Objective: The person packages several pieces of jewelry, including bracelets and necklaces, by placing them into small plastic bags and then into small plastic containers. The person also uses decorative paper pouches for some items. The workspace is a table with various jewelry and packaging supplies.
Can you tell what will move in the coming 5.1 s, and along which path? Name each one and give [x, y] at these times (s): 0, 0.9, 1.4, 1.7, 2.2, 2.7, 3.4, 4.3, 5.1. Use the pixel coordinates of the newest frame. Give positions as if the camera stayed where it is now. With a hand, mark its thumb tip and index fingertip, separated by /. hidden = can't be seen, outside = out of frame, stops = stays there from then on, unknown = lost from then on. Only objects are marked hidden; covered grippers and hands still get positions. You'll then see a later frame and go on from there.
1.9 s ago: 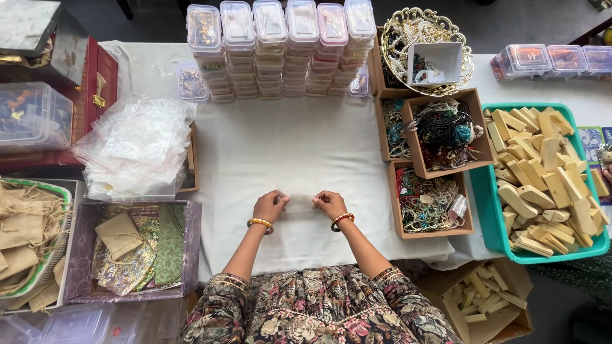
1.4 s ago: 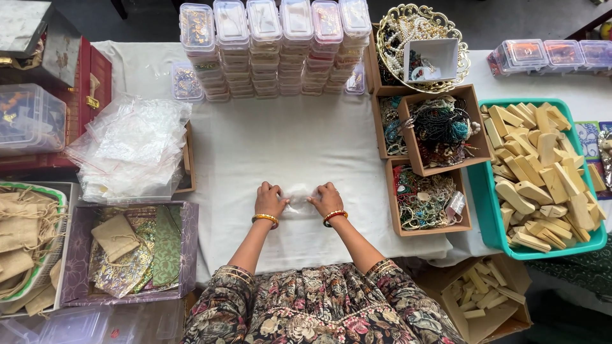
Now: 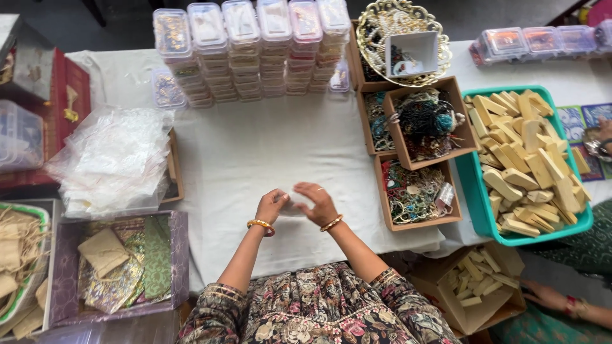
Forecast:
small clear plastic bag with jewelry: [294, 205] [291, 210] [301, 200] [331, 200] [358, 199] [360, 204] [321, 218] [331, 179] [331, 188]
clear lilac plastic container with lid: hidden hidden hidden hidden hidden hidden hidden [101, 343] outside
left hand: [288, 196]/[288, 199] [284, 191]/[290, 187] [290, 185]/[297, 179] [327, 181]/[333, 181] [357, 199]/[354, 195] [358, 202]/[356, 199] [314, 205]/[314, 205] outside outside
right hand: [297, 199]/[298, 186] [295, 213]/[290, 209] [307, 211]/[300, 199] [334, 206]/[328, 205] [361, 206]/[354, 199] [362, 207]/[352, 191] [322, 225]/[309, 218] [325, 183]/[323, 177] [326, 192]/[322, 187]

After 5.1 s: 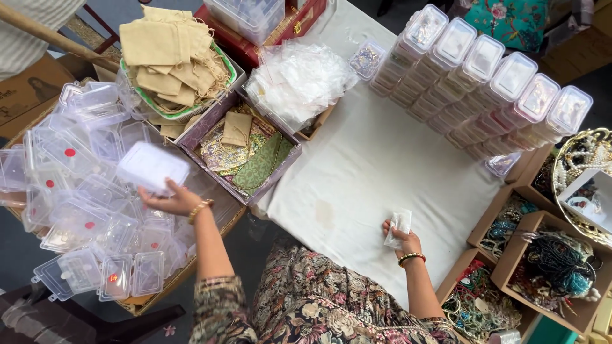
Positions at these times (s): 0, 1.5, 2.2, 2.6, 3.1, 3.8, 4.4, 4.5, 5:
small clear plastic bag with jewelry: [399, 228] [394, 232] [413, 259] [410, 261] [407, 262] [395, 240] [389, 238] [390, 242] [389, 236]
clear lilac plastic container with lid: [153, 169] hidden [315, 188] stops
gold and silver patterned pouch: [226, 151] [348, 185] [390, 197] [388, 197] [388, 195] [395, 205] [400, 203] [396, 203] [417, 207]
left hand: [168, 183]/[148, 191] [355, 219]/[365, 209] [387, 200]/[394, 203] [387, 226]/[397, 219] [392, 223]/[389, 219] [392, 227]/[385, 223] [400, 224]/[405, 222] [396, 228]/[403, 226] [398, 236]/[410, 223]
right hand: [393, 227]/[392, 221] [389, 233]/[389, 226] [408, 257]/[409, 251] [406, 260]/[407, 251] [404, 260]/[405, 252] [391, 241]/[394, 234] [383, 239]/[384, 234] [390, 236]/[395, 229] [399, 232]/[405, 227]

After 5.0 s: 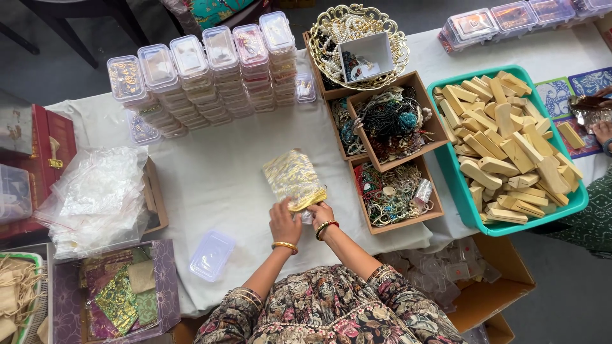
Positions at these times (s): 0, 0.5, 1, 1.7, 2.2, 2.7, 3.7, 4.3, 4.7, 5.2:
gold and silver patterned pouch: [295, 180] [297, 173] [301, 173] [301, 173] [294, 174] [303, 174] [300, 220] [311, 222] [309, 218] [309, 216]
left hand: [300, 216]/[294, 200] [289, 211]/[286, 195] [297, 208]/[291, 197] [298, 204]/[295, 203] [290, 204]/[277, 189] [288, 200]/[288, 185] [287, 220]/[281, 218] [296, 228]/[288, 230] [299, 241]/[301, 228] [297, 228]/[297, 226]
right hand: [308, 205]/[309, 198] [304, 209]/[306, 205] [311, 203]/[311, 199] [312, 192]/[312, 188] [318, 194]/[326, 178] [325, 197]/[316, 184] [316, 214]/[323, 212] [331, 226]/[330, 211] [319, 244]/[313, 225] [324, 228]/[321, 223]

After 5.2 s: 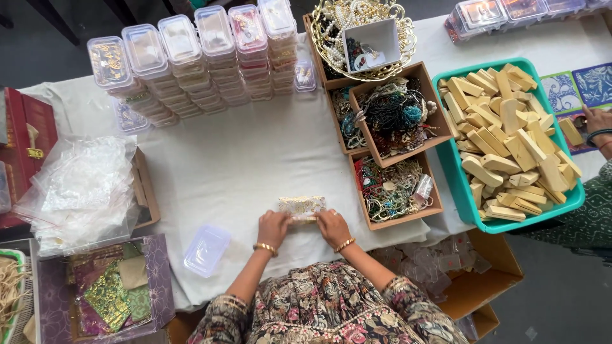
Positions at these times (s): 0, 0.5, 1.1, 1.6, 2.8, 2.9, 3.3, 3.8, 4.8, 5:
clear lilac plastic container with lid: [207, 250] [207, 250] [207, 250] hidden [280, 189] [281, 190] [283, 191] [298, 184] [292, 185] [290, 189]
gold and silver patterned pouch: [302, 208] [303, 215] [229, 255] [287, 213] [300, 201] [300, 202] [300, 205] [302, 209] [316, 178] [298, 176]
left hand: [291, 220]/[290, 218] [295, 215]/[295, 201] [223, 266]/[221, 255] unknown
right hand: [317, 220]/[315, 215] [320, 206]/[317, 197] [244, 246]/[233, 239] [293, 223]/[290, 212] [298, 200]/[298, 197] [298, 201]/[298, 198] [298, 204]/[298, 201] [305, 218]/[304, 203] [319, 180]/[317, 176] [309, 181]/[307, 175]

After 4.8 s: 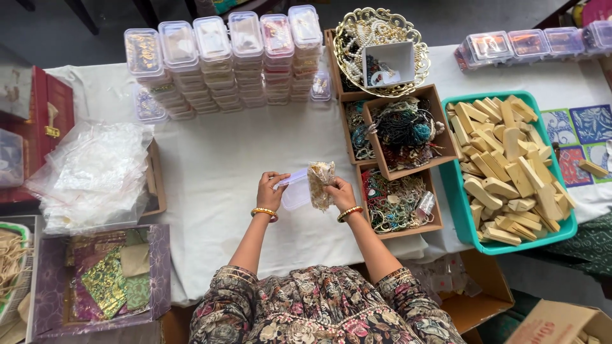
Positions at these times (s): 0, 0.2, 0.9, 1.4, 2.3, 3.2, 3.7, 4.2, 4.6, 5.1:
clear lilac plastic container with lid: [297, 188] [296, 192] [298, 196] [298, 195] [297, 196] [301, 194] [207, 178] [124, 83] [145, 97] [138, 99]
gold and silver patterned pouch: [321, 184] [305, 180] [299, 200] [298, 197] [297, 197] [301, 195] [208, 179] [125, 84] [146, 98] [138, 100]
left hand: [288, 186]/[288, 174] [284, 185]/[285, 176] [281, 199]/[272, 198] [292, 221]/[291, 208] [292, 215]/[289, 200] [295, 211]/[290, 181] [195, 188]/[187, 183] [115, 96]/[103, 89] [139, 113]/[130, 102] [121, 110]/[97, 93]
right hand: [324, 187]/[323, 182] [315, 186]/[314, 179] [313, 210]/[305, 200] [316, 218]/[307, 205] [314, 209]/[305, 192] [310, 207]/[311, 179] [286, 201]/[283, 168] [283, 212]/[276, 168] [282, 213]/[275, 170] [279, 215]/[272, 170]

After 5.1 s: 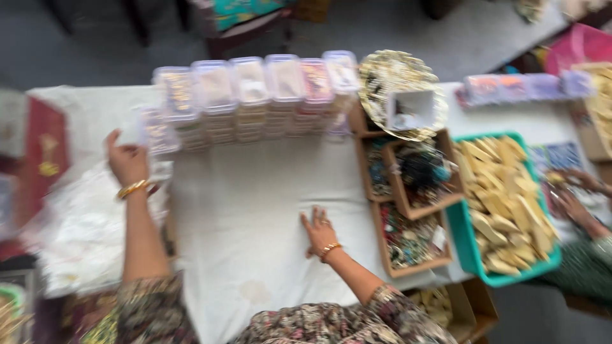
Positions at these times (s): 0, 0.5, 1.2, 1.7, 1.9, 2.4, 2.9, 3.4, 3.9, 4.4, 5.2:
black multi-strand bead necklace: [421, 170] [421, 170] [421, 169] [445, 166] [477, 170] [439, 245] [324, 231] [311, 246] [292, 251] [316, 252] [301, 254]
left hand: [146, 149]/[121, 131] [263, 250]/[255, 235] [329, 295]/[324, 271] [320, 306]/[315, 280] [335, 293]/[330, 268] [401, 266]/[389, 233] [311, 262]/[309, 266] [308, 266]/[312, 274] [297, 246]/[299, 241] [321, 264]/[324, 274] [306, 253]/[313, 248]
right hand: [308, 259]/[302, 212] [322, 254]/[318, 231] [452, 175]/[448, 173] [488, 157]/[488, 152] [519, 170]/[520, 163] [535, 232]/[540, 223] [361, 220]/[356, 211] [318, 257]/[310, 253] [312, 286]/[306, 278] [331, 259]/[325, 250] [325, 279]/[324, 275]

